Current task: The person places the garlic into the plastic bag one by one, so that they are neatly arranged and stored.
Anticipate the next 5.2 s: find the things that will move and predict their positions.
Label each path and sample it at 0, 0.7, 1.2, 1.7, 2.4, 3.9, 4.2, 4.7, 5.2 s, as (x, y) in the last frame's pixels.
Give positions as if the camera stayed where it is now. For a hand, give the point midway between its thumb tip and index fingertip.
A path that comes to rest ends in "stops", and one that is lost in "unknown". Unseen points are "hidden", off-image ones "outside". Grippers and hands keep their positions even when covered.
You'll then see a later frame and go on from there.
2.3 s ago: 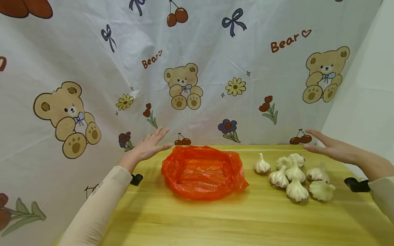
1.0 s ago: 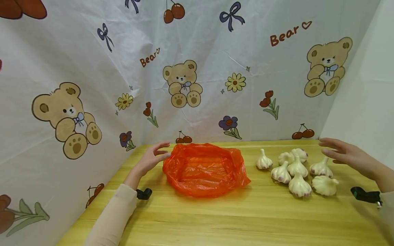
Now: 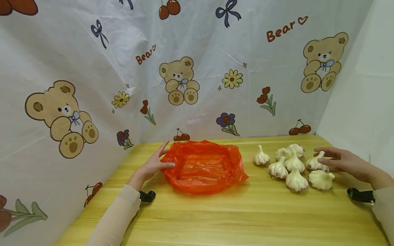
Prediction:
white garlic bulb: (317, 163) (316, 163) (316, 162) (316, 161) (310, 143) (260, 132) (242, 135) (216, 139) (201, 139)
right hand: (322, 155) (320, 159) (320, 161) (320, 160) (314, 145) (260, 133) (242, 138) (217, 141) (202, 139)

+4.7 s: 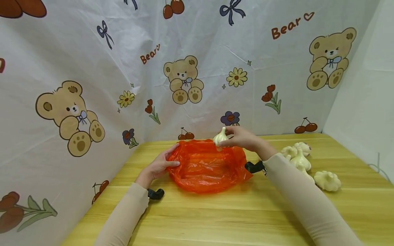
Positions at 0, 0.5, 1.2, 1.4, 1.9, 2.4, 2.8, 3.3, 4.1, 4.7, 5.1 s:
white garlic bulb: (220, 138) (206, 138) (196, 144) (195, 145) (196, 151) stops
right hand: (221, 139) (206, 138) (197, 145) (196, 147) (197, 151) (197, 153) (199, 153) (202, 147) (204, 152) (218, 162) (232, 170)

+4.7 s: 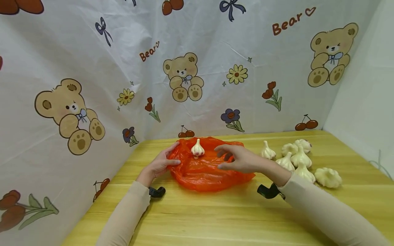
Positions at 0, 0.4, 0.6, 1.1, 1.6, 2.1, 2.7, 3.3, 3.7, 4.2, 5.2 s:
white garlic bulb: (328, 178) (328, 178) (328, 178) (328, 178) (328, 178) (328, 178) (328, 178) (326, 177) (327, 177) (328, 175) (317, 154)
right hand: (219, 160) (233, 168) (242, 170) (264, 174) (292, 167) (314, 161) (326, 167) (324, 176) (325, 177) (326, 175) (315, 156)

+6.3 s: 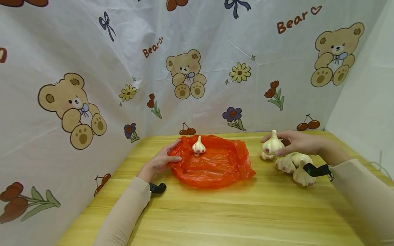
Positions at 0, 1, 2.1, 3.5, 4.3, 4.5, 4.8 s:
white garlic bulb: (273, 145) (237, 139) (211, 134) (213, 146) stops
right hand: (272, 148) (237, 143) (210, 137) (213, 147) (214, 140) (216, 140) (221, 143)

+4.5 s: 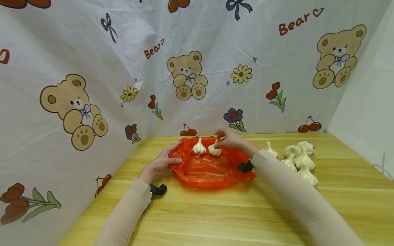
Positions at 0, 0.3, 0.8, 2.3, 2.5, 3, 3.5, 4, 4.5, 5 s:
right hand: (217, 141) (222, 144) (229, 154) (280, 160) (288, 159) (299, 159) (305, 168) (307, 181) stops

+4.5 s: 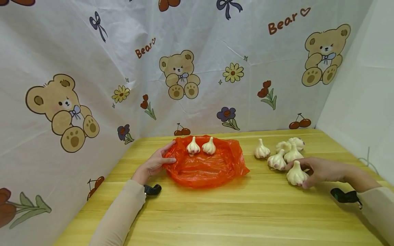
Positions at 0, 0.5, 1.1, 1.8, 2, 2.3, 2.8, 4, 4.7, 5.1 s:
white garlic bulb: (297, 176) (298, 173) (289, 164) (271, 151) (261, 148) (252, 143) (239, 140) (217, 143) (217, 148) (218, 147)
right hand: (298, 178) (300, 176) (293, 168) (271, 154) (261, 151) (252, 148) (238, 143) (219, 147) (220, 149) (222, 146)

